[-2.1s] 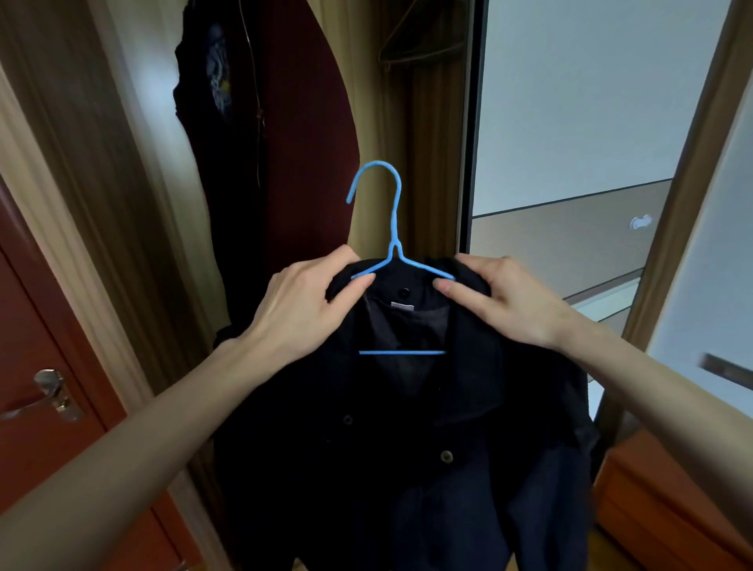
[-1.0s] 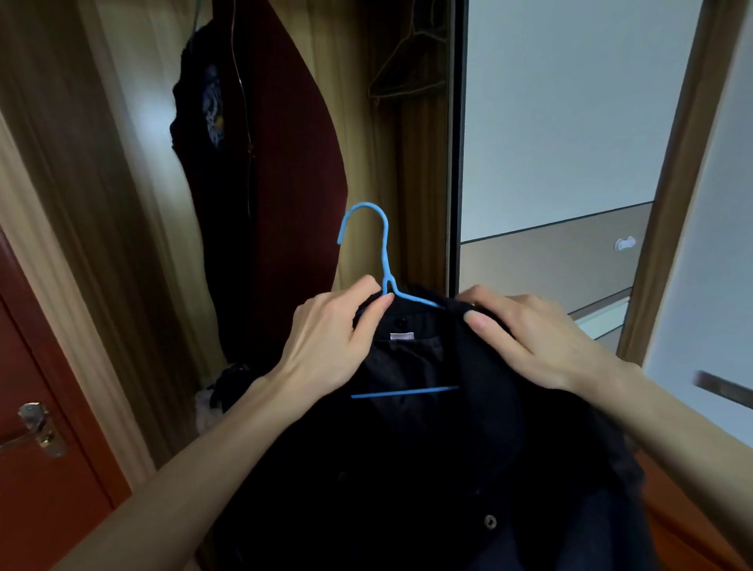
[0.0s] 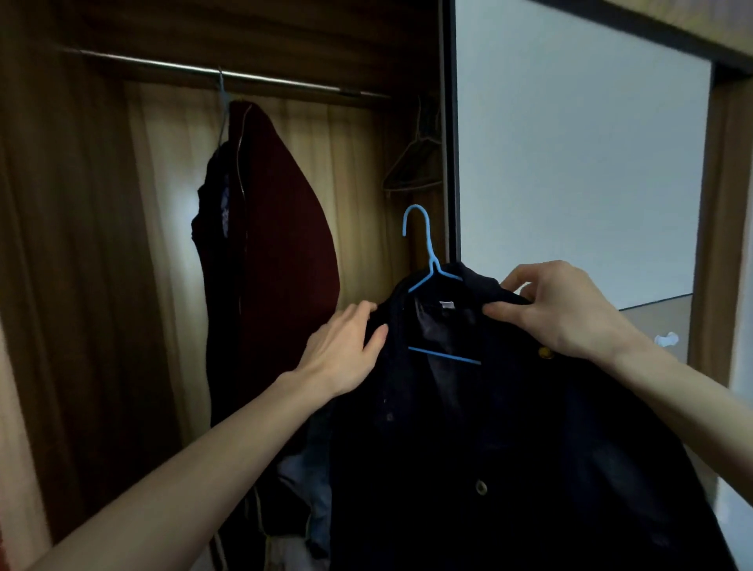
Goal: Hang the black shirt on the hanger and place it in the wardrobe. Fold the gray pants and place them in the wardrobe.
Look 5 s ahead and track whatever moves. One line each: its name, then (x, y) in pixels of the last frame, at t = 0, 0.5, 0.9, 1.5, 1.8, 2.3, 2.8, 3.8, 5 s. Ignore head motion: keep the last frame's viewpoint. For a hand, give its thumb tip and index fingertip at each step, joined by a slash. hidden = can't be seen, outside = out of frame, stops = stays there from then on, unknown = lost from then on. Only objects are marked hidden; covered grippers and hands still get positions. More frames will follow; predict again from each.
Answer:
black buttoned shirt: (482, 441) (417, 274) (388, 232) (341, 214) (341, 214) (342, 225) (347, 243) (362, 292) (362, 292)
blue wire hanger: (434, 268) (387, 168) (348, 108) (322, 97) (322, 104) (323, 118) (321, 121) (321, 121) hidden
left hand: (385, 323)/(375, 305) (352, 220)/(345, 214) (330, 180)/(321, 172) (316, 132)/(303, 125) (315, 128)/(301, 127) (321, 146)/(309, 146) (319, 139)/(315, 137) (358, 396)/(349, 364) outside
right hand: (484, 306)/(498, 303) (418, 193)/(437, 192) (367, 127)/(382, 111) (336, 117)/(345, 103) (335, 122)/(345, 113) (334, 135)/(343, 127) (338, 137)/(346, 122) (445, 374)/(466, 335) outside

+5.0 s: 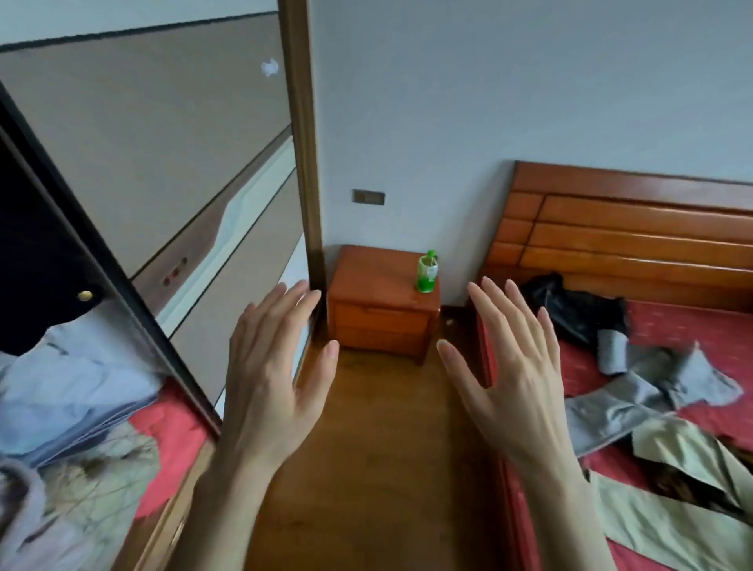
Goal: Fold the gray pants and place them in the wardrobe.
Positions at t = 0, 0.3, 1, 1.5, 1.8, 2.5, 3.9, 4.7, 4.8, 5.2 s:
gray pants: (641, 389) (641, 389) (641, 389) (641, 389) (641, 389) (641, 389) (641, 389) (641, 389) (659, 381) (679, 363)
left hand: (332, 336)/(316, 293) (459, 332)/(448, 286) (731, 382)/(718, 347) outside outside outside (726, 306)/(732, 304) (679, 357)/(677, 356) (683, 360)/(682, 358) (684, 364)/(681, 367)
right hand: (445, 340)/(475, 284) (572, 360)/(612, 313) outside outside outside outside outside (681, 385)/(711, 402) (684, 390)/(691, 395) (670, 357)/(671, 359)

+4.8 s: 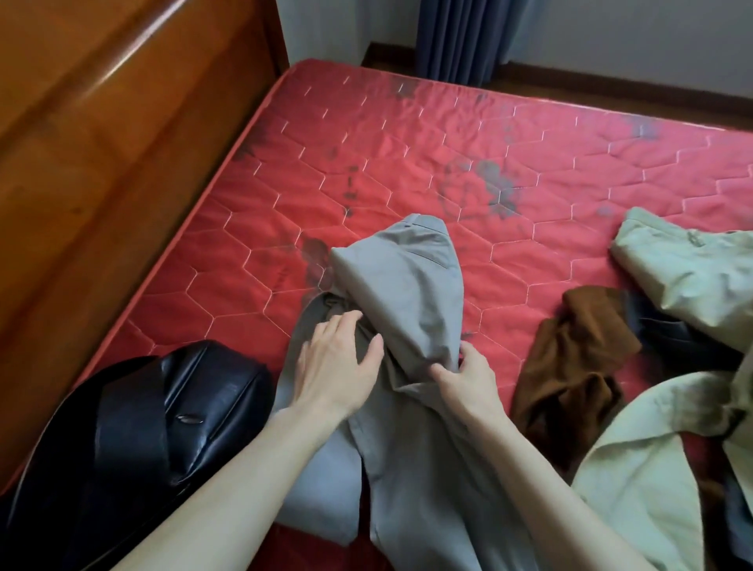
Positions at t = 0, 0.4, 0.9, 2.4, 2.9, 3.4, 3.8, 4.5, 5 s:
gray pants: (400, 400) (395, 383) (514, 476) hidden hidden hidden hidden hidden hidden
left hand: (376, 336)/(360, 315) (391, 347)/(391, 350) (471, 365)/(454, 409) unknown
right hand: (439, 370)/(445, 349) (388, 440)/(400, 453) (572, 362)/(573, 339) unknown

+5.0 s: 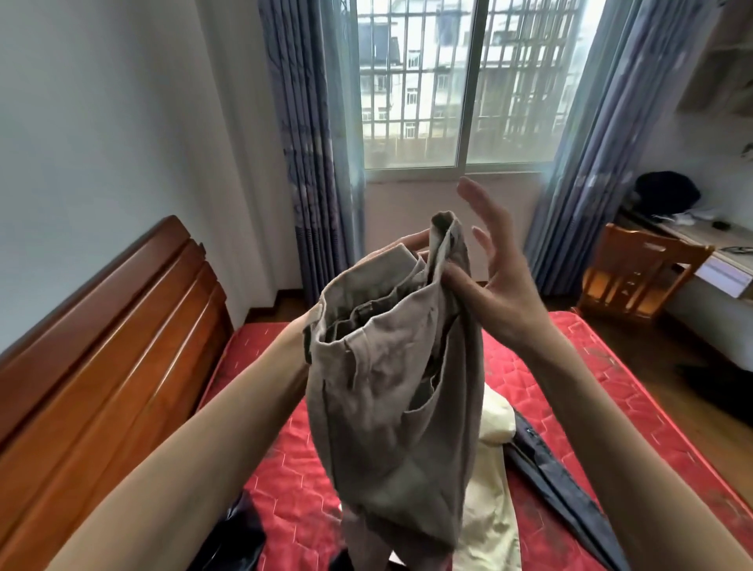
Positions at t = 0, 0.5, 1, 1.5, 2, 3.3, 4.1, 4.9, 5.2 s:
gray pants: (400, 424) (437, 417) (412, 390) (391, 400) (350, 370) (362, 464) (373, 539) stops
right hand: (434, 257)/(458, 188) (534, 301)/(452, 298) (467, 265)/(464, 232) (420, 294)/(422, 263) (360, 234)/(366, 237) (403, 512)/(390, 502) outside outside outside

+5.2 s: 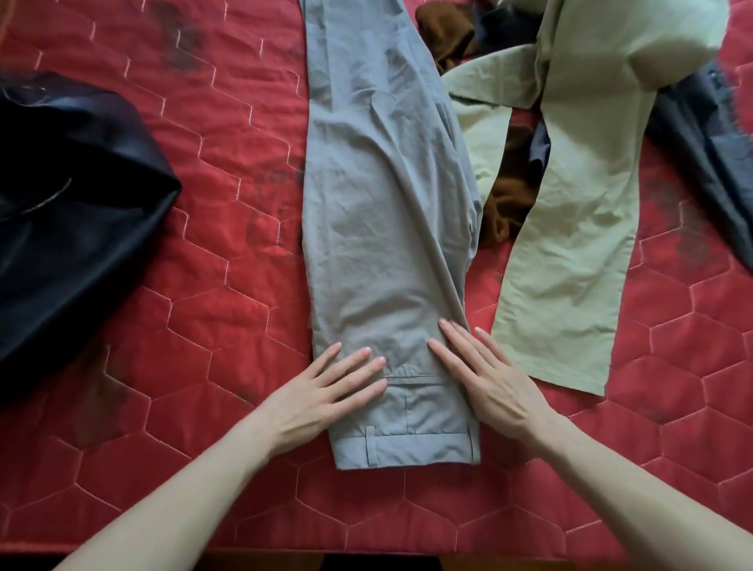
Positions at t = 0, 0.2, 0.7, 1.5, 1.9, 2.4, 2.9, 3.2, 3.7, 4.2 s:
gray pants: (388, 206) (388, 206) (389, 214) (387, 268) (378, 230) (378, 219) (375, 209) stops
left hand: (334, 390)/(379, 372) (319, 391)/(379, 372) (348, 428)/(379, 374) (334, 485)/(381, 442) (338, 381)/(340, 411) (342, 321)/(349, 296) (380, 347)/(374, 295) (383, 386)/(375, 308) (359, 409)/(382, 336) (348, 414)/(377, 354)
right hand: (471, 368)/(440, 335) (489, 381)/(445, 347) (468, 371)/(433, 354) (528, 486)/(458, 456) (448, 408)/(442, 393) (436, 315)/(449, 332) (404, 332)/(407, 286) (399, 340)/(421, 285) (453, 387)/(419, 327) (466, 388)/(439, 349)

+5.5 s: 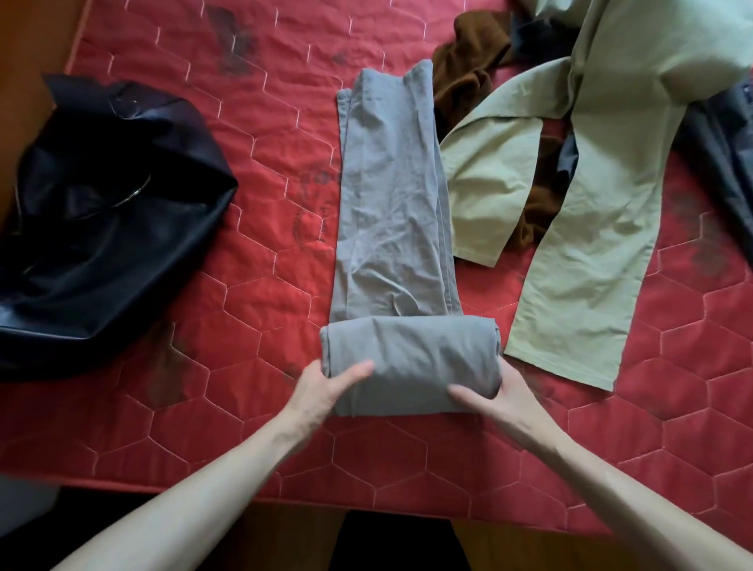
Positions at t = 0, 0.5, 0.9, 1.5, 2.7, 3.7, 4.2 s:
gray pants: (400, 300) (399, 298) (399, 296) (402, 288) (390, 200) (306, 233) (297, 233)
left hand: (376, 369)/(363, 357) (350, 360)/(339, 346) (349, 340)/(332, 357) (346, 327)/(322, 340) (356, 206)/(346, 233) (256, 296)/(244, 273) (289, 308)/(286, 249)
right hand: (453, 392)/(459, 359) (448, 339)/(464, 328) (444, 329)/(447, 343) (460, 314)/(476, 299) (431, 182)/(449, 214) (344, 246)/(363, 257) (321, 239)/(330, 204)

